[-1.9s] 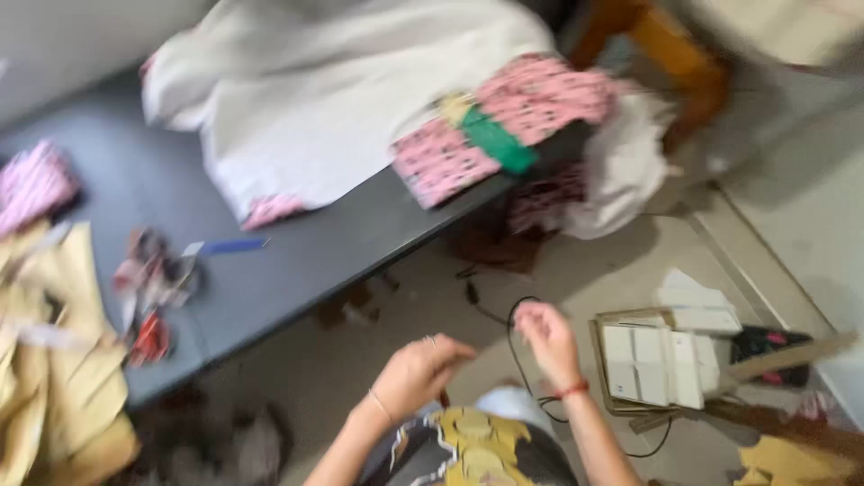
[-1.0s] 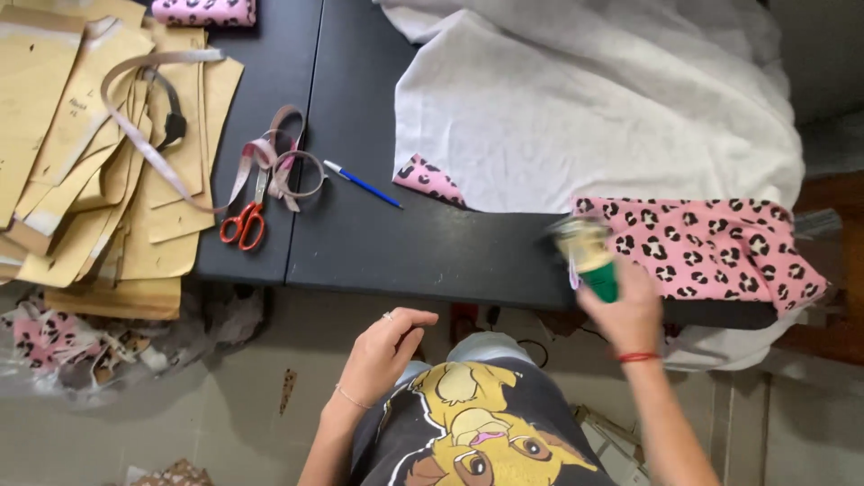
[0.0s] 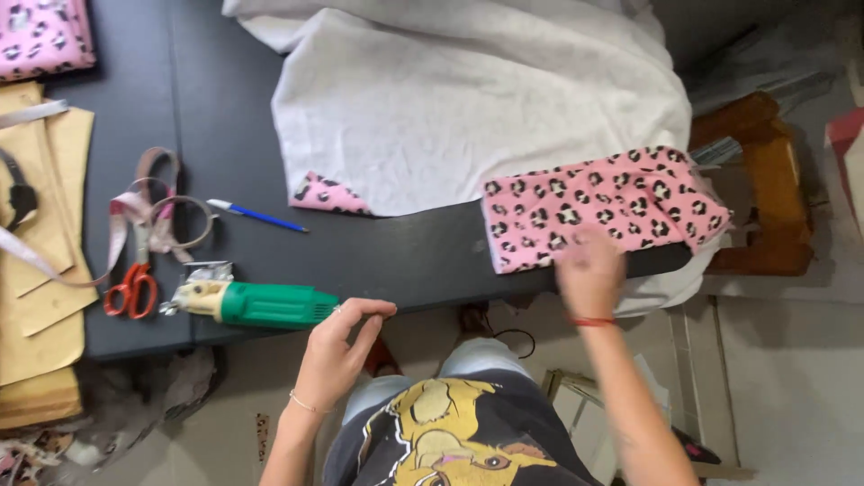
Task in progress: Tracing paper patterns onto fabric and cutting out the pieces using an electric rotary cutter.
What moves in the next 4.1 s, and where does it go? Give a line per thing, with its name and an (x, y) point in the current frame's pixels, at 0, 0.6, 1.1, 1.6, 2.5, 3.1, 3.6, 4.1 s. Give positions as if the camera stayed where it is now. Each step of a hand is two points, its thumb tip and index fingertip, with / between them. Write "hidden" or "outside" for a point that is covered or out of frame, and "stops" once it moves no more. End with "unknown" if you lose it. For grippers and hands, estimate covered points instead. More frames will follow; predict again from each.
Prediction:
pink leopard-print fabric with white reverse: (601, 205) (599, 207) (594, 209) (639, 190) (596, 203) (724, 40) (608, 183) (580, 237)
left hand: (375, 317)/(391, 310) (523, 226)/(498, 217) (514, 192)/(489, 192) (522, 194)/(518, 201) (534, 194)/(516, 193) (415, 73)/(363, 25) (451, 273)/(476, 270) (466, 336)/(462, 336)
right hand: (575, 252)/(570, 243) (699, 241)/(706, 233) (698, 239)/(703, 235) (789, 212)/(811, 217) (685, 183)/(684, 168) unknown

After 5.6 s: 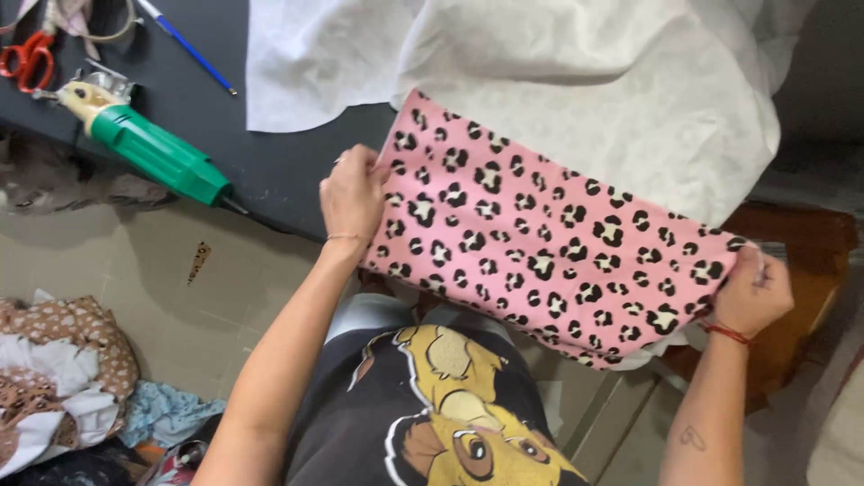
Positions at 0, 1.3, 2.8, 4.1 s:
pink leopard-print fabric with white reverse: (540, 232) (505, 277) (532, 230) (533, 227)
left hand: (382, 171)/(372, 174) (318, 318)/(316, 295) (395, 156)/(384, 149) (430, 181)/(431, 154)
right hand: (748, 247)/(743, 255) (613, 415)/(643, 424) (685, 321)/(688, 307) (664, 229)/(701, 225)

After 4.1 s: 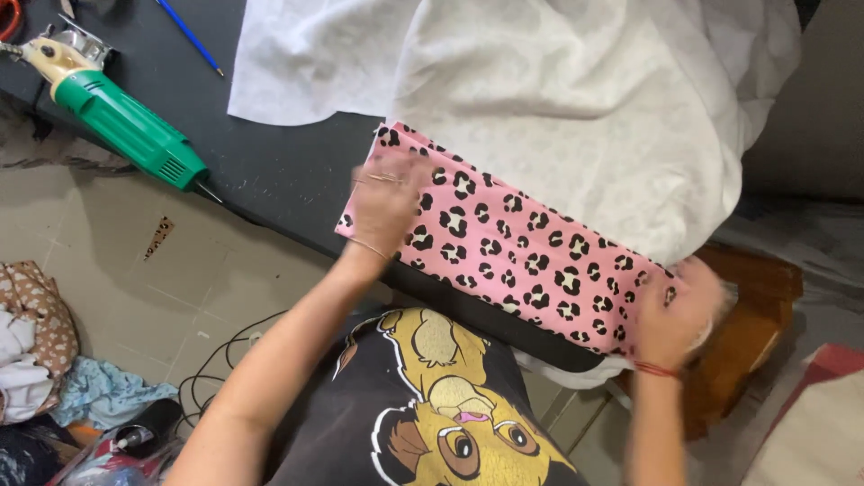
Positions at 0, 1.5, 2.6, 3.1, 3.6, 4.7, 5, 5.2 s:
pink leopard-print fabric with white reverse: (520, 243) (183, 77) stops
blue pen with white cap: (190, 35) (152, 8) (193, 29) (179, 22) (178, 26) (169, 15) (185, 28) (154, 45)
left hand: (423, 185)/(428, 159) outside outside outside outside outside outside outside
right hand: (642, 259)/(676, 259) (165, 41)/(189, 19) (173, 40)/(191, 44) (159, 39)/(177, 40) (157, 41)/(175, 41) (148, 31)/(166, 33) (142, 33)/(160, 34) (105, 11)/(131, 72)

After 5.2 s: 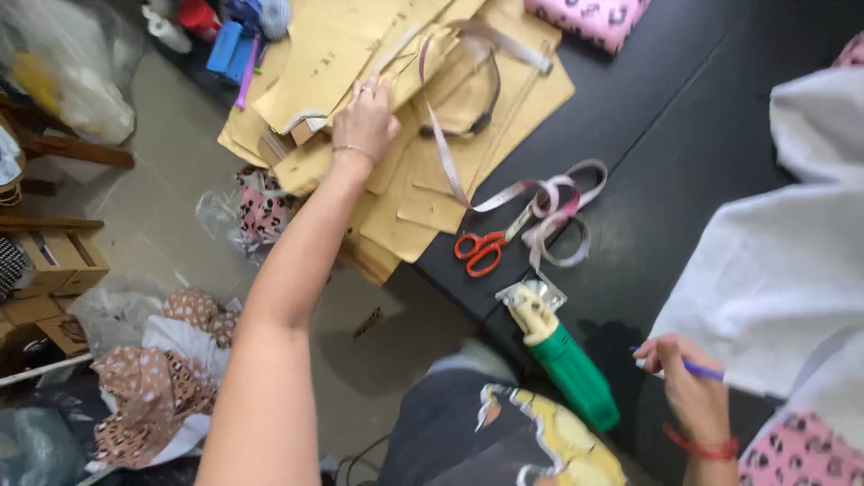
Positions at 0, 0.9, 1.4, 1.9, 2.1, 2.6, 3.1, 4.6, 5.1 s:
blue pen with white cap: (702, 370) (417, 92) (412, 104) (526, 190) (642, 263) outside outside outside outside
tan paper bodice pattern marked XL: hidden (374, 107) (376, 111) (474, 174) (581, 189) (842, 451) outside outside outside
bunch of tan paper patterns: (344, 68) (355, 29) (361, 30) (352, 54) (352, 54) (352, 54) (352, 54) hidden hidden
left hand: (387, 124)/(385, 90) (307, 76)/(324, 43) (303, 66)/(323, 34) (382, 103)/(387, 71) (458, 145)/(474, 123) (790, 434)/(813, 424) outside (804, 479)/(832, 464) outside
right hand: (669, 338)/(650, 368) (398, 118)/(419, 90) (377, 119)/(404, 114) (506, 188)/(512, 177) (622, 251)/(635, 248) outside outside outside outside

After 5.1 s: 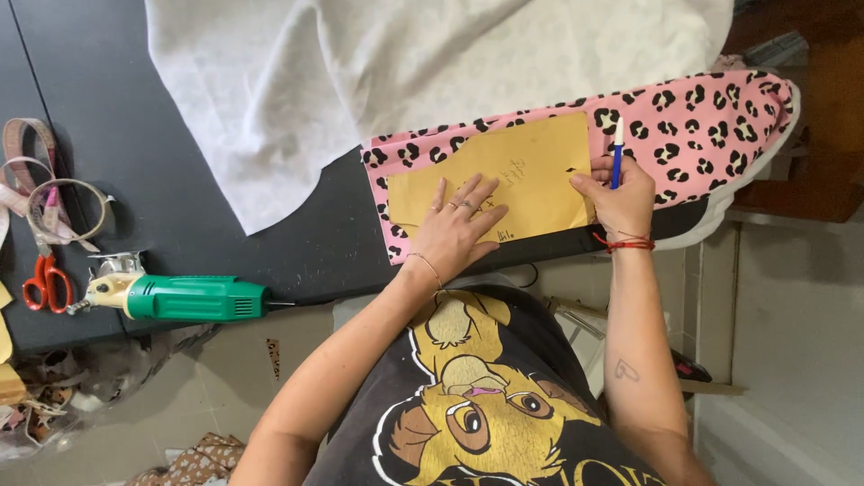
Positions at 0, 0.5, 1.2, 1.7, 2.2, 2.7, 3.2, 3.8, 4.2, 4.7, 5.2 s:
blue pen with white cap: (617, 155) (620, 155) (620, 158) (618, 158) (617, 152) (566, 123) (604, 109) (439, 154) (487, 136) (426, 164) (397, 151)
left hand: (494, 247)/(505, 210) (498, 246)/(508, 210) (498, 244)/(506, 207) (497, 243)/(508, 205) (498, 241)/(511, 208) (496, 236)/(504, 188) (494, 236)/(503, 169) (486, 238)/(486, 206) (490, 238)/(494, 194) (482, 238)/(482, 217) (470, 236)/(472, 225)
right hand: (571, 177)/(595, 164) (576, 178)/(598, 170) (577, 176)/(593, 171) (575, 176)/(594, 171) (574, 175)/(595, 164) (528, 124)/(520, 128) (556, 116)/(561, 110) (414, 172)/(405, 166) (458, 154)/(455, 149) (403, 190)/(405, 181) (375, 181)/(375, 175)

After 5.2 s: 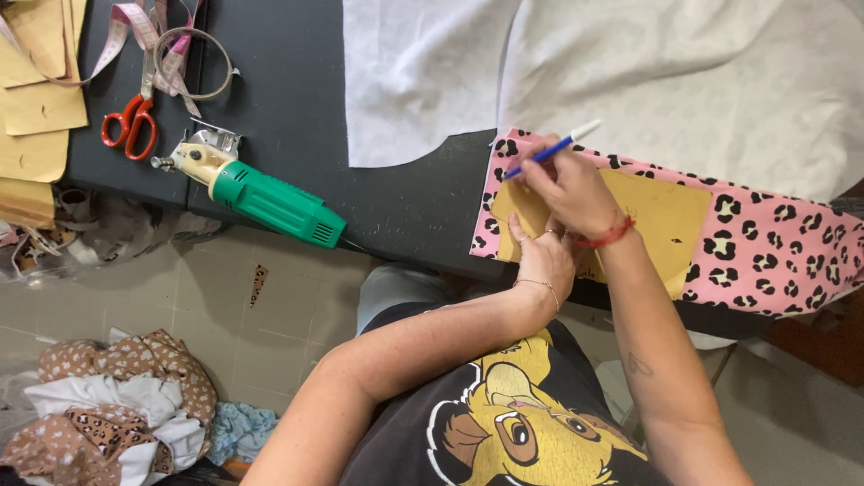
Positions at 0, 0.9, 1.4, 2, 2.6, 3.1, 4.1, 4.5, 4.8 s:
blue pen with white cap: (551, 150) (517, 174) (623, 170) (573, 191) (581, 190) (811, 274) (794, 299) (744, 307) (760, 313)
tan paper bodice pattern marked XL: (605, 227) (611, 225) (587, 225) stops
pink and white measuring tape: (132, 20) (132, 20) (132, 20) (142, 56) outside (414, 143) (428, 132) stops
left hand: (565, 257)/(564, 247) (568, 260)/(560, 262) (224, 90)/(223, 91) outside outside (710, 240)/(702, 227) (682, 243)/(706, 248) (677, 245)/(706, 248) (684, 243)/(713, 245)
right hand: (515, 168)/(515, 162) (496, 191)/(495, 192) (617, 161)/(616, 159) (545, 185)/(547, 183) (559, 183)/(557, 169) (767, 241)/(791, 256) (805, 286)/(793, 261) (741, 276)/(749, 276) (761, 279)/(759, 265)

